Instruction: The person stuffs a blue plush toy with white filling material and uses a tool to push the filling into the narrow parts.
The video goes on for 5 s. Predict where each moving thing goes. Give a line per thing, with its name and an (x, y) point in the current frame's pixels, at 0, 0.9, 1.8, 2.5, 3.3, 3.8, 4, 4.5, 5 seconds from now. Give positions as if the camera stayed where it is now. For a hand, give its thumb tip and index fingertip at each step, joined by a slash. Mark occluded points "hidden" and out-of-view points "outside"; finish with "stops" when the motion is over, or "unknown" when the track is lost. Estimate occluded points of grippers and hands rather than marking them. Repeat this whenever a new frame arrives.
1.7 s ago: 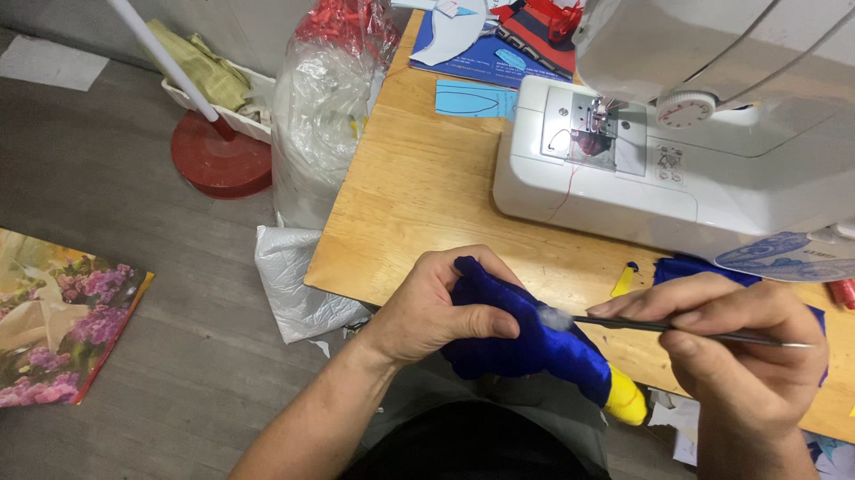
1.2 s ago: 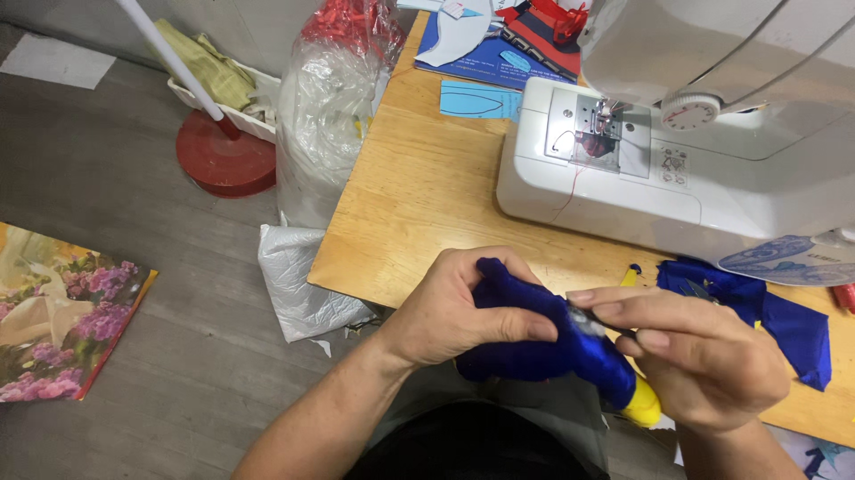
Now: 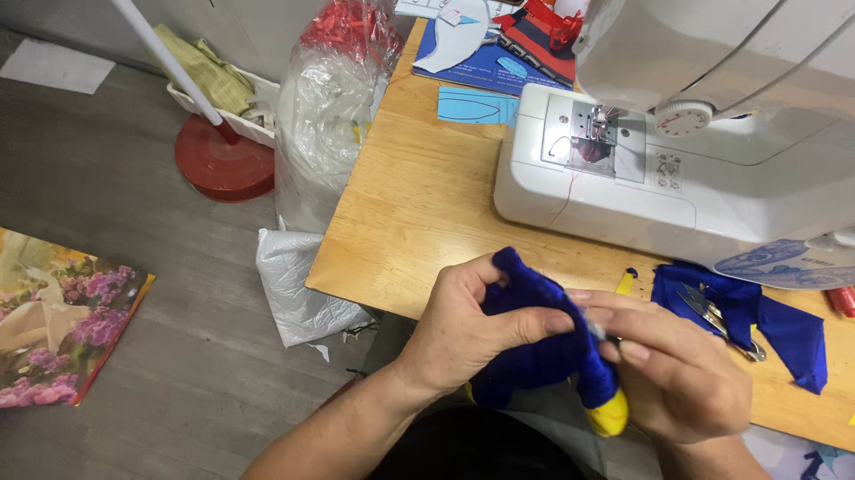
blue plush toy with yellow paws: (534, 336) (513, 317) (517, 319) (517, 319) (531, 300) (536, 300) (539, 307) (544, 282) (558, 308)
long metal tweezers: (615, 341) (691, 313) hidden hidden (629, 295) (619, 294) (617, 321) (633, 290) (653, 317)
tuft of white stuffing: (594, 328) (559, 303) (562, 299) (565, 296) (577, 267) (590, 277) (589, 285) (610, 300) (635, 318)
left hand: (566, 322)/(557, 299) (531, 308)/(532, 270) (550, 313)/(546, 265) (544, 296)/(563, 265) (537, 261)/(542, 250) (557, 279)/(547, 259) (559, 280)/(553, 260) (543, 294)/(541, 216) (553, 313)/(539, 277)
right hand: (633, 357)/(598, 319) (682, 318)/(692, 301) (583, 350)/(593, 353) (584, 357)/(571, 312) (612, 311)/(636, 306) (628, 318)/(644, 302) (640, 339)/(600, 302) (631, 321)/(663, 299) (650, 333)/(678, 321)

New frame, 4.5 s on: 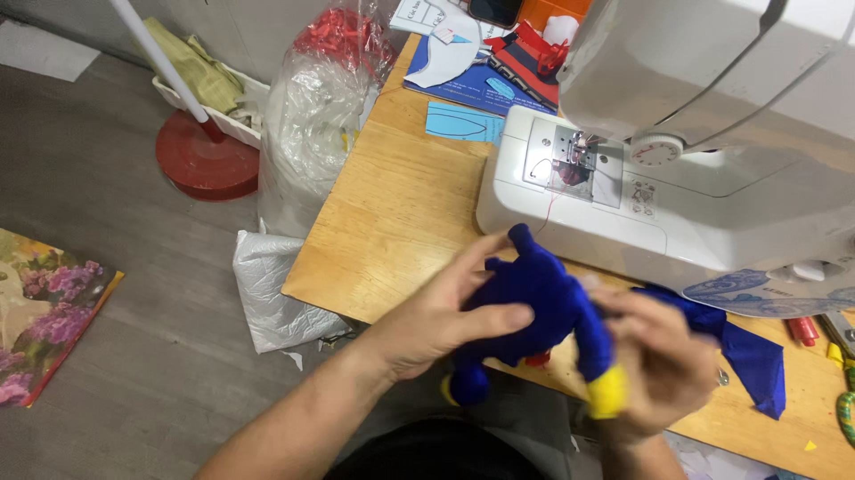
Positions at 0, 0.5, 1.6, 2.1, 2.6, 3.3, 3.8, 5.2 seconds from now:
blue plush toy with yellow paws: (524, 301) (536, 328) (527, 321) (542, 335) (549, 347) (555, 359) (556, 343) (528, 279)
long metal tweezers: (609, 313) (627, 341) hidden (669, 342) (613, 393) (676, 344) (634, 379) hidden
tuft of white stuffing: (587, 322) (610, 341) (578, 324) (623, 345) (629, 353) (637, 365) (631, 361) (585, 314)
left hand: (522, 314)/(524, 235) (531, 333)/(519, 296) (524, 304)/(532, 279) (534, 323)/(533, 282) (549, 332)/(538, 289) (546, 337)/(553, 301) (562, 354)/(548, 286) (524, 226)/(543, 232)
right hand: (606, 344)/(636, 323) (623, 356)/(650, 345) (572, 347)/(584, 356) (644, 347)/(662, 336) (588, 402)/(624, 402) (678, 352)/(685, 342) (656, 395)/(620, 355) (567, 333)/(588, 334)

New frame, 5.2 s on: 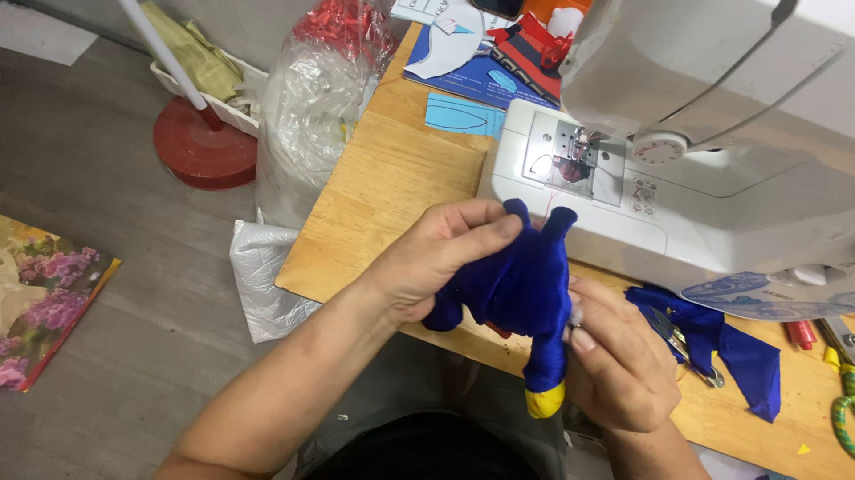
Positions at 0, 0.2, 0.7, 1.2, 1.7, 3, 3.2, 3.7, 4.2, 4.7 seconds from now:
blue plush toy with yellow paws: (518, 277) (519, 275) (529, 270) (539, 283) (545, 288) (547, 289) (535, 276) (538, 305) (547, 305) (534, 276)
long metal tweezers: hidden hidden (608, 292) hidden hidden hidden (654, 317) (643, 356) (650, 334) (658, 312)
tuft of white stuffing: (576, 315) (572, 307) (598, 275) (589, 308) (610, 310) (615, 303) (610, 275) (602, 303) (606, 286) (611, 269)
left hand: (516, 224)/(535, 230) (523, 235)/(539, 229) (515, 216)/(533, 215) (535, 240)/(539, 252) (546, 252)/(555, 229) (547, 270)/(555, 243) (531, 248)/(534, 214) (550, 282)/(548, 261) (566, 285)/(571, 246) (512, 224)/(527, 220)
right hand: (557, 333)/(577, 335) (540, 327)/(572, 328) (592, 304)/(621, 295) (589, 328)/(586, 312) (604, 333)/(618, 327) (593, 335)/(622, 317) (642, 316)/(663, 315) (617, 346)/(630, 333) (579, 352)/(598, 343) (628, 299)/(647, 297)

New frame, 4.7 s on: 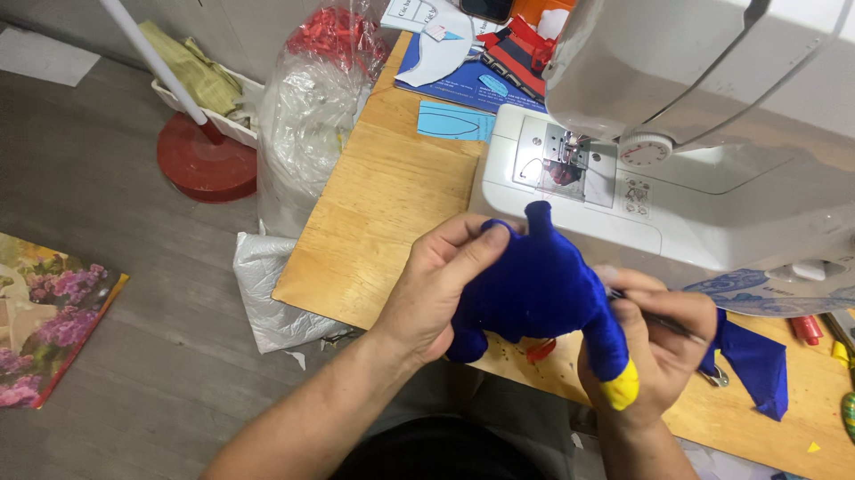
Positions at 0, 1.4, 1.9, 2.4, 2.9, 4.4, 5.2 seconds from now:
blue plush toy with yellow paws: (526, 285) (507, 294) (541, 312) (547, 312) (541, 319) (549, 324) (543, 314)
long metal tweezers: (652, 317) (609, 311) (611, 312) hidden hidden hidden hidden
tuft of white stuffing: (604, 275) (572, 305) hidden hidden hidden hidden hidden
left hand: (502, 233)/(517, 229) (498, 332)/(499, 254) (548, 350)/(533, 295) (538, 280)/(551, 255) (553, 298)/(555, 269) (551, 305)/(543, 290) (540, 272)/(536, 262)
right hand: (621, 306)/(641, 303) (621, 324)/(624, 318) (593, 303)/(587, 290) (576, 295)/(577, 295) (554, 303)/(551, 290) (593, 310)/(579, 300) (570, 306)/(566, 287)

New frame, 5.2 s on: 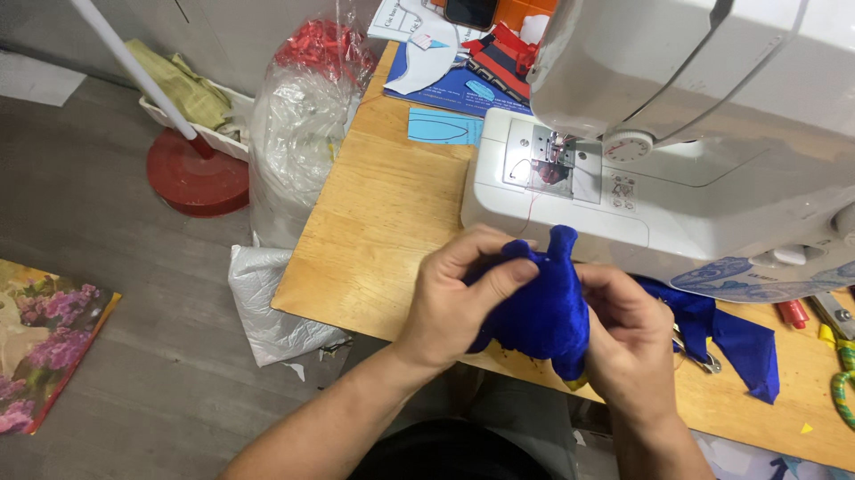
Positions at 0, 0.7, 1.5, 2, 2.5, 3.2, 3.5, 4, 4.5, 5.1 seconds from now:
blue plush toy with yellow paws: (537, 307) (538, 310) (536, 310) (537, 314) (533, 313) (504, 301) (508, 306) (525, 317) (534, 325) (543, 327)
long metal tweezers: hidden hidden hidden hidden hidden (714, 343) (653, 359) hidden hidden hidden
left hand: (533, 266)/(528, 256) (540, 276)/(528, 270) (534, 272)/(525, 257) (550, 302)/(527, 278) (553, 306)/(539, 286) (497, 289)/(500, 253) (499, 296)/(502, 262) (539, 303)/(542, 273) (553, 311)/(550, 297) (552, 326)/(558, 274)
right hand: (563, 298)/(559, 280) (564, 298)/(554, 284) (581, 297)/(561, 283) (574, 300)/(563, 294) (556, 300)/(557, 291) (693, 355)/(710, 328) (619, 354)/(604, 338) (581, 345)/(586, 321) (570, 342)/(579, 321) (619, 354)/(607, 326)

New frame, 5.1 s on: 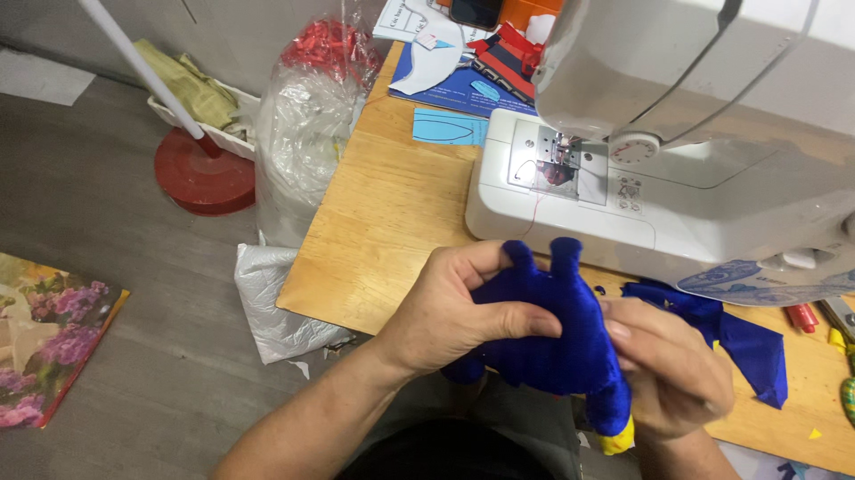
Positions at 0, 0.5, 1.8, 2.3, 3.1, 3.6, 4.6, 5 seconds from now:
blue plush toy with yellow paws: (545, 331) (546, 335) (537, 314) (539, 334) (561, 336) (555, 333) (536, 311) (541, 314)
long metal tweezers: hidden (642, 420) (649, 415) (640, 439) (696, 415) (655, 426) (647, 394) (644, 382)
left hand: (555, 329)/(561, 277) (559, 312)/(554, 284) (530, 272)/(538, 268) (548, 303)/(553, 292) (565, 313)/(571, 285) (563, 302)/(571, 281) (542, 286)/(555, 243) (548, 289)/(571, 267)
right hand: (622, 358)/(610, 330) (581, 375)/(605, 347) (586, 364)/(605, 350) (582, 381)/(587, 368) (637, 382)/(643, 357) (601, 375)/(611, 351) (581, 345)/(581, 327) (592, 344)/(597, 323)

